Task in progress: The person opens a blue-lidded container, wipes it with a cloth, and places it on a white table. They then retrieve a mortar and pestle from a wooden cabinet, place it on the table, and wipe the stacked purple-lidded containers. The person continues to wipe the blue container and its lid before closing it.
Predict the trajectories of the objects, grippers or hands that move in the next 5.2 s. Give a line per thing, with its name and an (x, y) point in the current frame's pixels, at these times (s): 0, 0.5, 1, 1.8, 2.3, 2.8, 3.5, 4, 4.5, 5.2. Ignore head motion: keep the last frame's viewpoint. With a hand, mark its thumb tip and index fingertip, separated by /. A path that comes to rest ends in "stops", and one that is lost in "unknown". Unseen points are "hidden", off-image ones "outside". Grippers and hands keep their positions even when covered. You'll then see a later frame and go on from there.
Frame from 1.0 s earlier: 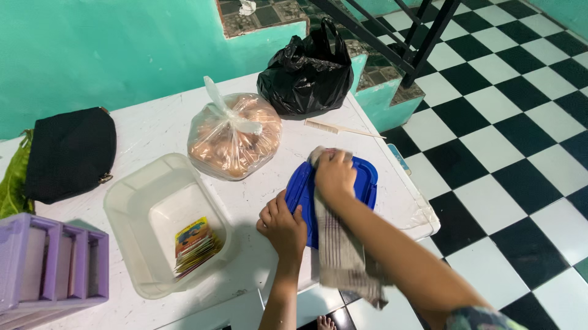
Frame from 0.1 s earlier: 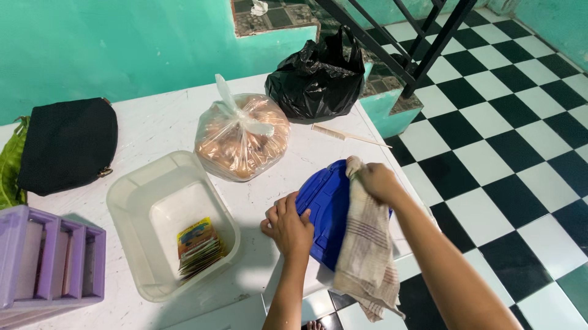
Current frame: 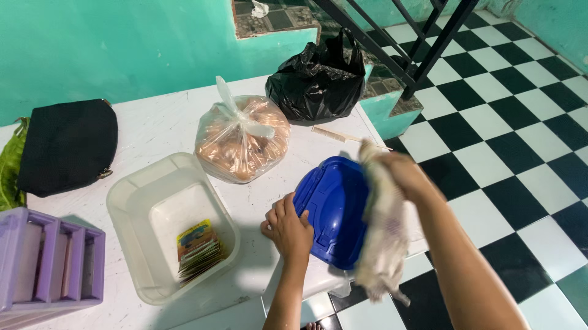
blue plastic lid: (338, 212) (336, 209) (331, 207) (331, 201) (329, 206) stops
beige checked cloth: (383, 225) (365, 242) (356, 231) (373, 219) (344, 254) (334, 256) (395, 217) (395, 242) (404, 270) (390, 281)
small bunch of yellow picture cards: (196, 239) (196, 239) (196, 239) (196, 239) (196, 239) (204, 234) (324, 174) (329, 224) (327, 216) (327, 216)
left hand: (307, 214)/(293, 195) (302, 218)/(301, 200) (301, 217)/(296, 197) (294, 195)/(289, 191) (229, 180)/(218, 165) (214, 231)/(190, 228) (319, 180)/(310, 169) (320, 213)/(317, 202) stops
right hand: (381, 153)/(372, 157) (348, 175)/(353, 174) (338, 167)/(344, 164) (384, 144)/(376, 143) (322, 188)/(329, 178) (310, 192)/(318, 178) (410, 154)/(401, 142) (341, 221)/(334, 199) (345, 243)/(340, 227) (347, 244)/(342, 233)

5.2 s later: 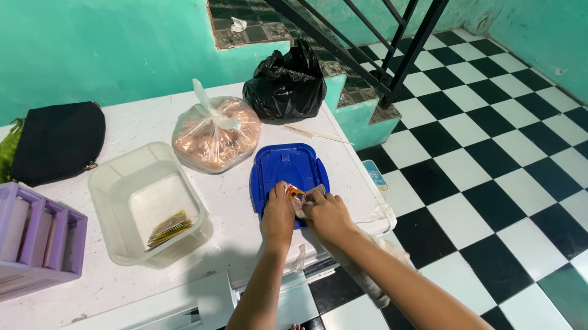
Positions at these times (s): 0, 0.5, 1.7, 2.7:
beige checked cloth: (349, 252) (342, 253) (300, 259) (303, 266)
small bunch of yellow picture cards: (295, 198) (295, 200) (264, 211) (265, 198)
left hand: (286, 195)/(282, 183) (283, 192)/(278, 180) (240, 174)/(277, 167) (242, 162)/(244, 166)
right hand: (310, 221)/(307, 211) (310, 216)/(307, 205) (264, 212)/(262, 193) (271, 211)/(271, 197)

